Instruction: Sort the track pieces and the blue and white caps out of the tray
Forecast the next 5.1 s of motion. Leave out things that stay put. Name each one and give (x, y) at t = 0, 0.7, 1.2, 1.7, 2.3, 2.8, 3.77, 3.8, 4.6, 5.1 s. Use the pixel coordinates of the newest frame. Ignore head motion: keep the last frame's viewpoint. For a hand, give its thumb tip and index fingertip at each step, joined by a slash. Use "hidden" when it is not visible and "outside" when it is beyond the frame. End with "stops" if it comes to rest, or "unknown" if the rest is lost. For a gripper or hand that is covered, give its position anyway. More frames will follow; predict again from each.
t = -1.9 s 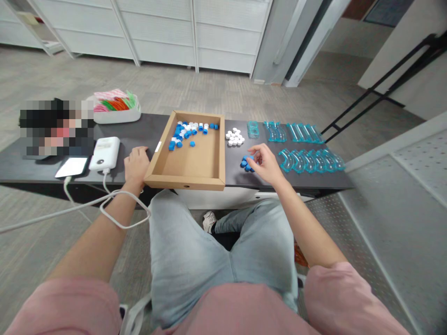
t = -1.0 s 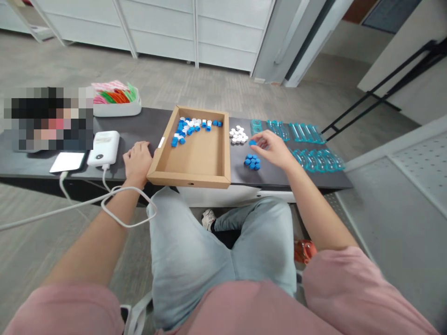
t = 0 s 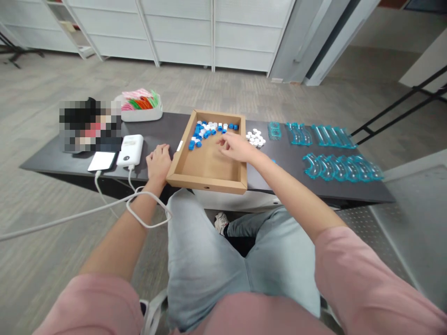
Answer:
blue cap: (198, 144) (254, 141) (282, 164) (280, 163) (278, 163) (278, 163) hidden hidden hidden hidden
blue cap: (191, 148) (191, 148) (191, 148) (191, 148) (201, 161) (287, 149) hidden hidden hidden hidden
white cap: hidden (197, 145) (197, 145) (197, 145) (197, 145) (197, 145) (197, 145) (198, 144) (271, 145) (264, 142)
right hand: (220, 149)/(216, 146) (253, 145)/(250, 140) (285, 170)/(281, 162) (235, 150)/(230, 148) (201, 162)/(197, 164) (282, 152)/(282, 148) (202, 147)/(201, 144) (199, 147)/(199, 144) (268, 145)/(270, 145) (265, 145)/(262, 142)

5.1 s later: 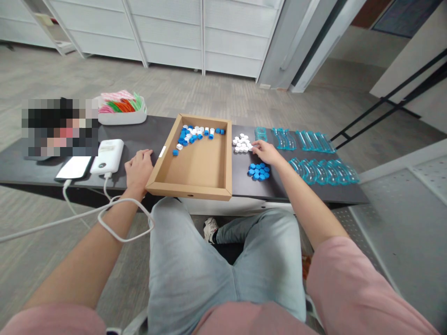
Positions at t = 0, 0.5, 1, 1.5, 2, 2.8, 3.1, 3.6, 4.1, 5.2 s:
blue cap: (211, 137) (211, 137) (211, 137) (211, 137) (211, 137) (210, 140) (272, 162) (268, 179) hidden hidden
blue cap: (175, 153) (175, 153) (175, 153) (175, 153) (175, 153) (175, 153) (175, 153) (175, 153) (175, 153) (274, 171)
right hand: (252, 149)/(249, 146) (252, 150)/(251, 146) (253, 148)/(252, 147) (235, 154)/(240, 139) (224, 137)/(223, 132) (207, 145)/(205, 140) (267, 166)/(274, 160) (269, 184)/(272, 174) (198, 156)/(193, 154) (274, 175)/(269, 168)

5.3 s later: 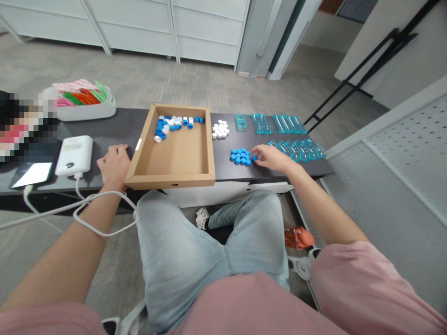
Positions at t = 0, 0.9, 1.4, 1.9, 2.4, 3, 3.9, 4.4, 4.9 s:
blue cap: (172, 128) (174, 130) (227, 133) (260, 149) (252, 153) hidden hidden hidden hidden
blue cap: (190, 126) (190, 126) (190, 126) (190, 126) (190, 126) (191, 127) (249, 148) hidden hidden
right hand: (256, 162)/(249, 154) (179, 132)/(174, 128) (226, 141)/(224, 133) (259, 153)/(258, 149) (256, 157)/(254, 152) (191, 130)/(189, 126) (247, 149)/(251, 146) (220, 133)/(220, 134) (182, 129)/(181, 127)

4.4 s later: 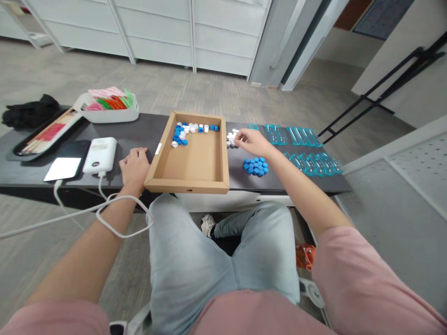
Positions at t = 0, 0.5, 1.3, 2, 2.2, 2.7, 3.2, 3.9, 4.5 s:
blue cap: (200, 129) (196, 135) (273, 157) hidden hidden hidden hidden hidden hidden
white cap: hidden hidden (199, 138) (199, 138) (199, 138) (192, 153) (249, 144) hidden hidden
right hand: (235, 142)/(234, 142) (197, 136)/(196, 133) (268, 163)/(270, 157) (261, 149)/(252, 143) (221, 136)/(215, 136) (192, 155)/(186, 156) (249, 145)/(247, 145) (222, 133)/(221, 133) (196, 145)/(190, 142)

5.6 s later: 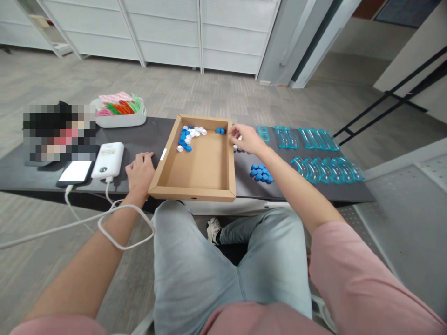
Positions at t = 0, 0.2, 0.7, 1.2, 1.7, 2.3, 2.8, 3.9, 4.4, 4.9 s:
white cap: (204, 132) (204, 132) (207, 152) (253, 138) hidden hidden hidden hidden hidden hidden
white cap: hidden hidden (201, 130) (201, 130) (201, 130) (195, 133) (255, 138) hidden hidden hidden
white cap: hidden hidden hidden hidden hidden hidden (197, 142) (196, 141) (225, 138) (250, 135)
right hand: (232, 139)/(228, 135) (207, 135)/(204, 133) (211, 156)/(202, 153) (256, 141)/(250, 136) (248, 130)/(241, 124) (200, 140)/(196, 138) (255, 141)/(254, 139) (201, 142)/(196, 138) (226, 142)/(219, 140) (252, 135)/(252, 134)

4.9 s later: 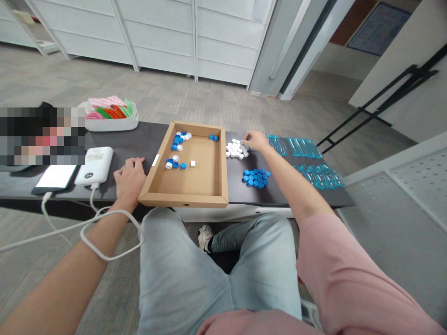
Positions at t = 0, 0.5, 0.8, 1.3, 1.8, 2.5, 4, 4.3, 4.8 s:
white cap: (193, 164) (193, 164) (193, 164) (193, 164) (193, 164) (193, 164) (241, 140) (240, 141) hidden
right hand: (244, 142)/(243, 142) (244, 141)/(243, 141) (243, 140)/(243, 140) (243, 142)/(243, 142) (248, 138)/(244, 137) (238, 144)/(237, 139) (241, 137)/(237, 137) (240, 139)/(237, 137) (210, 137)/(206, 136)

